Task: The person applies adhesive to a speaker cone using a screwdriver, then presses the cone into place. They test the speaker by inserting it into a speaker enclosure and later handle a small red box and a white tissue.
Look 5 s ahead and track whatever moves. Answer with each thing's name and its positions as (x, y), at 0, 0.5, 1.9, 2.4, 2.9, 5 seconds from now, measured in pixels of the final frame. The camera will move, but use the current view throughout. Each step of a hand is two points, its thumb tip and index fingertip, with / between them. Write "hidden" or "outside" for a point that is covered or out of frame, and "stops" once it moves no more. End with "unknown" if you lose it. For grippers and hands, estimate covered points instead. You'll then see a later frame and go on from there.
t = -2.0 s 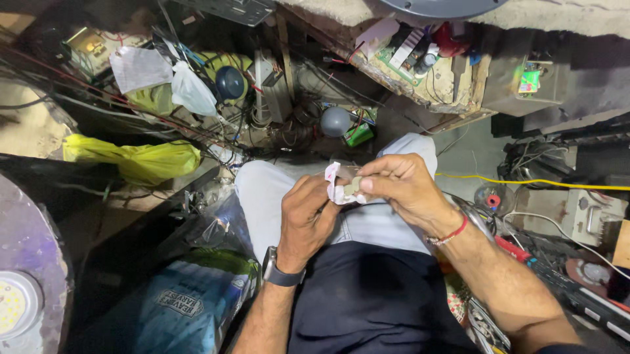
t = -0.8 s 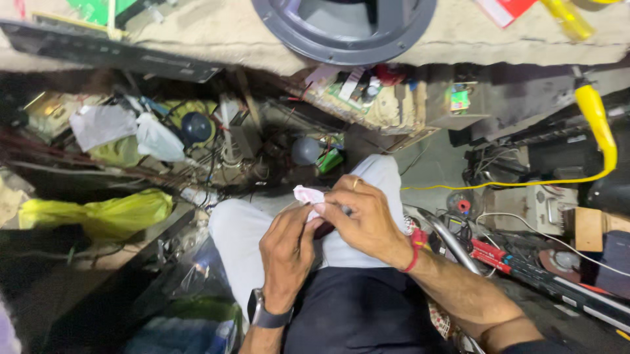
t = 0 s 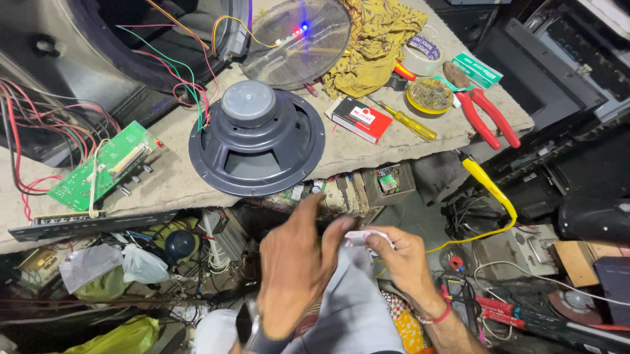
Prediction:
red, black and white adhesive box: (360, 119) (380, 115) (306, 290) (303, 288) (302, 294) hidden
white wrapper with beige putty: (362, 239) (365, 238) (329, 274) (316, 299) (321, 273) hidden
left hand: (348, 223)/(320, 201) (391, 115)/(336, 78) (288, 315)/(263, 290) (286, 315)/(256, 291) (287, 321)/(257, 296) (190, 336)/(222, 301)
right hand: (368, 246)/(361, 240) (370, 241)/(365, 240) (333, 278)/(334, 262) (320, 301)/(317, 284) (324, 278)/(324, 265) unknown

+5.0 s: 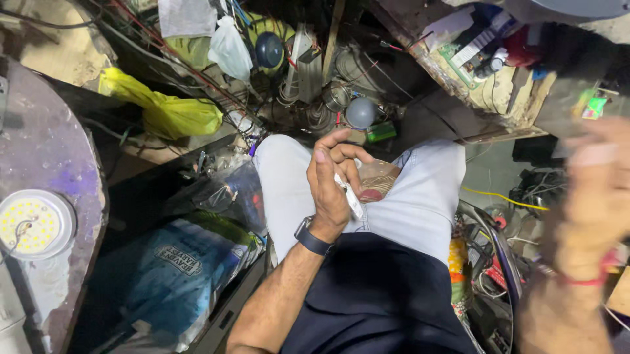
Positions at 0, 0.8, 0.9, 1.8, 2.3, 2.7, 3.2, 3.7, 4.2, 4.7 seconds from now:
white wrapper with black putty: (350, 199) (369, 184) (369, 185) (372, 178) (371, 189) (371, 170) (383, 172) (389, 173) (402, 175) (394, 174)
left hand: (317, 150)/(349, 134) (352, 172)/(357, 174) (350, 172)/(356, 172) (349, 198)/(343, 178) (352, 181)/(348, 186) (365, 174)/(365, 173) (372, 173)/(368, 172) (377, 173)/(371, 169) (384, 171)/(377, 157) (394, 182)/(396, 171)

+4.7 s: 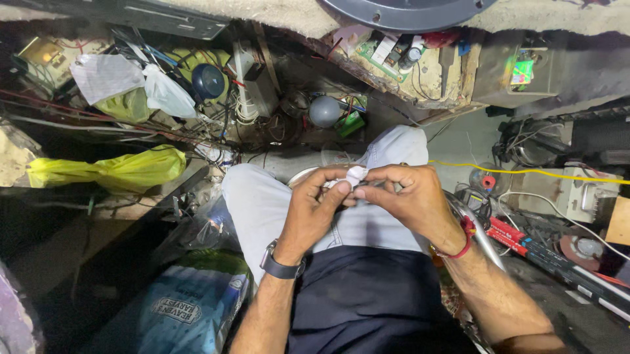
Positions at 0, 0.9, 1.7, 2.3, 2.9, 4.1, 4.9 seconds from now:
white wrapper with black putty: (348, 178) (333, 171) (321, 164) (338, 165) (343, 168) (477, 173) outside
small grey-beige putty lump: hidden (400, 168) (378, 157) (386, 160) (395, 149) (511, 131) outside
left hand: (349, 186)/(352, 173) (331, 178)/(343, 177) (317, 172)/(331, 162) (345, 203)/(350, 162) (355, 194)/(351, 161) (465, 167)/(454, 148) (596, 59)/outside
right hand: (362, 193)/(363, 179) (395, 170)/(386, 162) (396, 152)/(383, 148) (393, 163)/(379, 157) (388, 177)/(389, 142) (465, 189)/(516, 115) outside

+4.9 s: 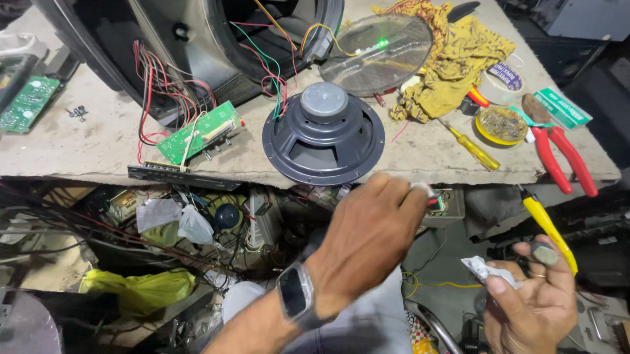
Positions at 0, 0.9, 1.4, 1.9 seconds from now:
white wrapper with black putty: (488, 271) (322, 352) (315, 347) (314, 345)
small grey-beige putty lump: (544, 255) (331, 316) (334, 332) (346, 325)
left hand: (400, 223)/(406, 208) (317, 342)/(316, 341) (316, 336)/(314, 338) (310, 338)/(310, 336)
right hand: (490, 284)/(534, 252) (329, 352)/(326, 309) (321, 351)/(327, 322) outside/(331, 322)

